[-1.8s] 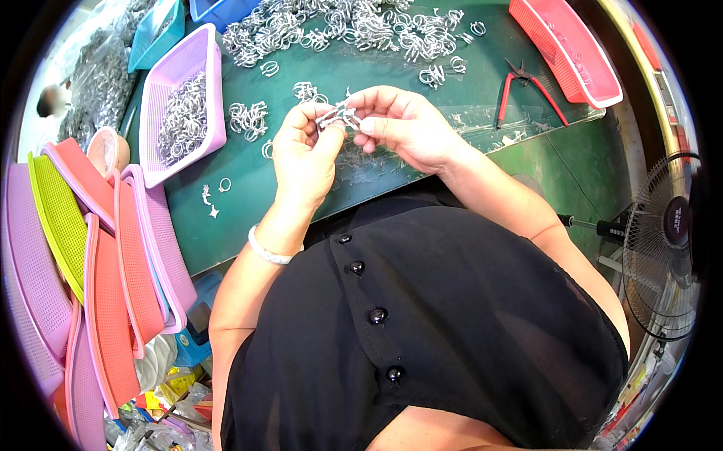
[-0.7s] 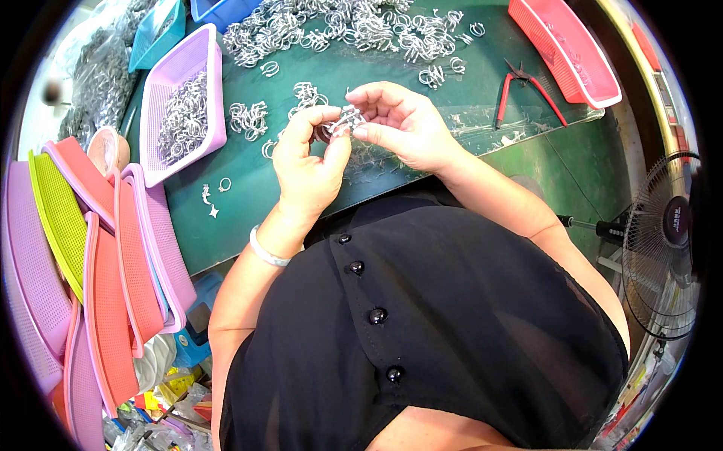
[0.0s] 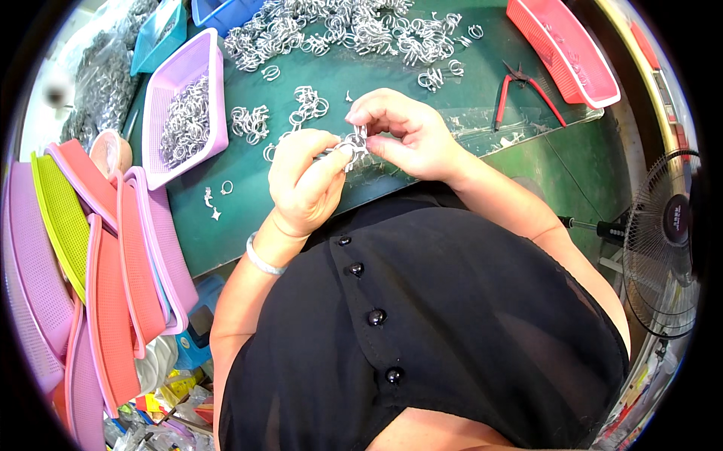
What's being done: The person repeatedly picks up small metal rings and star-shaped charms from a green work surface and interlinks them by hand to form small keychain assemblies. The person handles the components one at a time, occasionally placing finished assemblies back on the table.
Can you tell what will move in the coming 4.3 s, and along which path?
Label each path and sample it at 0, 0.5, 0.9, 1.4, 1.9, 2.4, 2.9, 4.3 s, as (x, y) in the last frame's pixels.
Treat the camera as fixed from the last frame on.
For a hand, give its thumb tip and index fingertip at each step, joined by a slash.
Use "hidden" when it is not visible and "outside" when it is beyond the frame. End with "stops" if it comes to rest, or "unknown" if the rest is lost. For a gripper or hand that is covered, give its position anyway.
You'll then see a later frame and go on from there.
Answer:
cluster of interlinked silver metal rings: (352, 145) (347, 148) (344, 140) (343, 138) (340, 139) (342, 132) (346, 126) (341, 129)
left hand: (340, 158)/(346, 150) (331, 163)/(330, 153) (335, 156)/(326, 146) (334, 154)/(327, 143) (333, 149)/(326, 139) (330, 137)/(339, 133) (333, 133)/(337, 132) (328, 133)/(333, 127)
right hand: (373, 143)/(354, 125) (365, 145)/(353, 127) (361, 148)/(346, 126) (361, 142)/(343, 125) (359, 140)/(342, 127) (359, 133)/(341, 126) (354, 133)/(339, 121) (364, 144)/(361, 134)

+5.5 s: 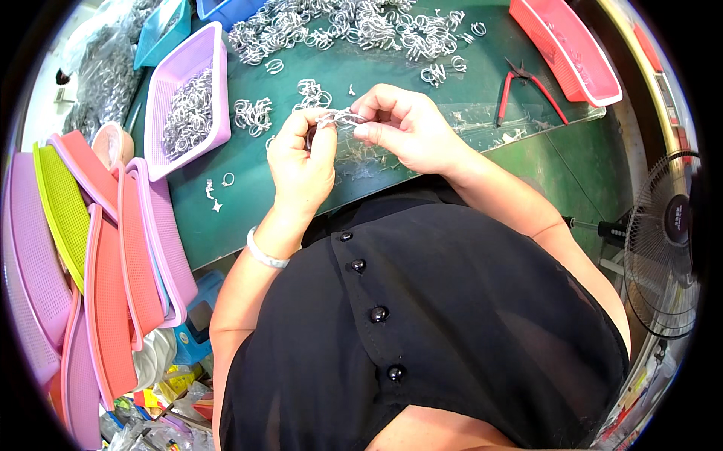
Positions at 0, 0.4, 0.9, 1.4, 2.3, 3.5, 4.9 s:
cluster of interlinked silver metal rings: (341, 118) (341, 126) (341, 127) (344, 124) (346, 118) (335, 122) (324, 113)
left hand: (328, 123)/(331, 119) (342, 134)/(340, 116) (342, 135)/(336, 126) (345, 134)/(346, 132) (338, 124)/(352, 130) (328, 129)/(339, 137) (323, 123)/(320, 117)
right hand: (360, 132)/(362, 126) (364, 138)/(368, 129) (368, 133)/(366, 127) (374, 131)/(375, 126) (366, 132)/(375, 122) (357, 136)/(370, 130) (342, 126)/(349, 119)

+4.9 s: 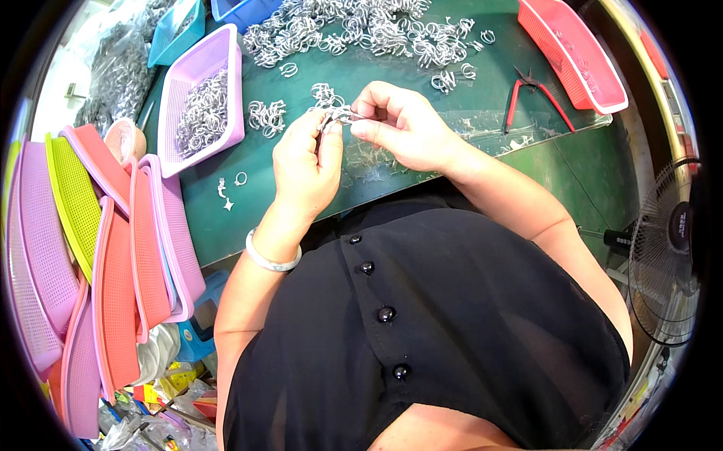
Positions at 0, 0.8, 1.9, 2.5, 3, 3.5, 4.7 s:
cluster of interlinked silver metal rings: (338, 116) (345, 115) (348, 124) (348, 120) (353, 122) (357, 122) (362, 120)
left hand: (337, 126)/(335, 120) (345, 133)/(342, 112) (349, 150)/(343, 122) (338, 140)/(339, 118) (344, 138)/(348, 127) (344, 136)/(350, 130) (338, 130)/(349, 125)
right hand: (355, 130)/(362, 122) (357, 114)/(346, 105) (363, 117)/(346, 110) (363, 112)/(349, 104) (366, 111)/(349, 104) (369, 114)/(350, 104) (372, 123)/(356, 110)

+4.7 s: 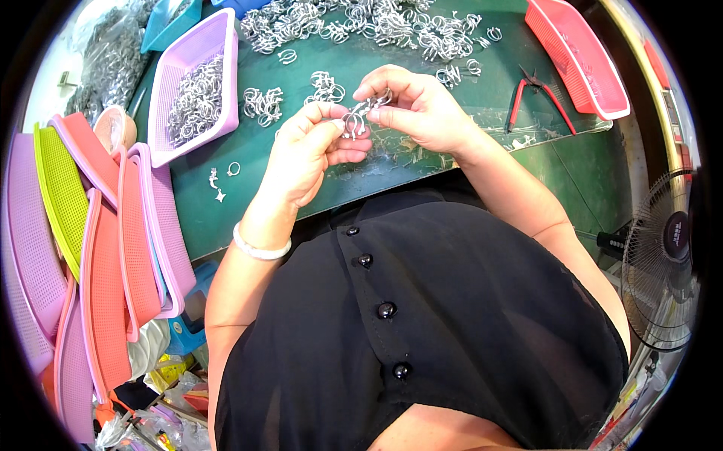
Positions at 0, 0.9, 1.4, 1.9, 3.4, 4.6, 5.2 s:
left hand: (339, 121)/(350, 116) (349, 135)/(346, 125) (355, 126)/(352, 129) (354, 134)/(354, 129) (339, 117)/(344, 125) (340, 127)/(334, 130) (341, 128)/(347, 121)

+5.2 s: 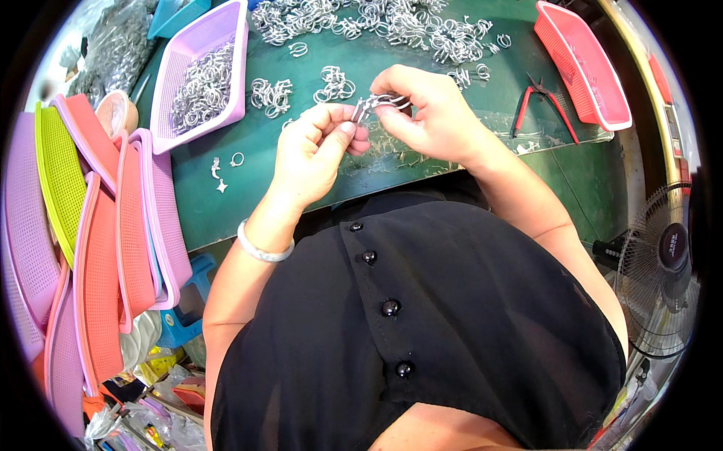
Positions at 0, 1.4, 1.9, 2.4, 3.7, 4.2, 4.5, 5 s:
cluster of interlinked silver metal rings: (376, 105) (375, 116) (378, 112) (377, 113) (390, 94) (383, 101) (381, 101) (368, 94)
left hand: (352, 122)/(358, 116) (345, 122)/(358, 109) (353, 127)/(362, 119) (348, 133)/(361, 121) (371, 120)/(363, 101) (365, 125)/(362, 118) (362, 121)/(364, 114) (348, 102)/(351, 96)
right hand: (383, 108)/(381, 92) (377, 126)/(373, 113) (381, 119)/(377, 107) (380, 121)/(376, 113) (387, 109)/(371, 81) (386, 111)/(368, 89) (385, 109)/(368, 88) (380, 103)/(366, 98)

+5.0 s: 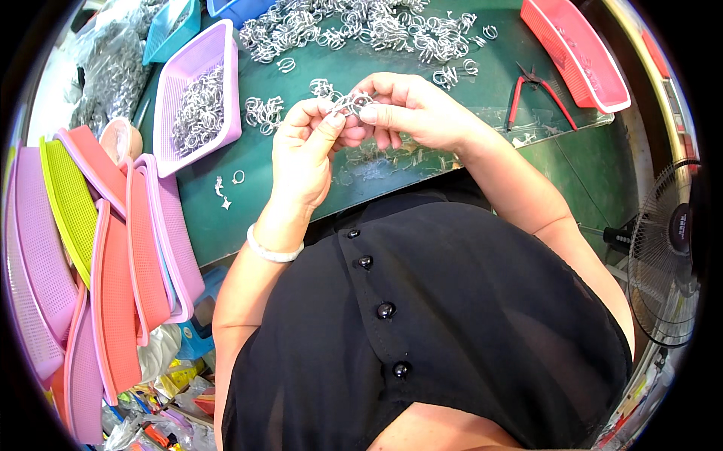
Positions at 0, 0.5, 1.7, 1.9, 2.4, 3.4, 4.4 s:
cluster of interlinked silver metal rings: (352, 105) (354, 107) (356, 115) (354, 119) (353, 117) (350, 124) (344, 121)
left hand: (334, 115)/(336, 109) (338, 123)/(340, 119) (345, 128)/(348, 124) (335, 126)/(342, 120) (334, 119)/(338, 118) (328, 110)/(332, 122) (323, 114)/(334, 128)
right hand: (364, 113)/(352, 109) (364, 107)/(352, 98) (367, 119)/(357, 112) (363, 121)/(355, 119) (363, 115)/(356, 120) (364, 132)/(348, 118) (358, 116)/(347, 104)

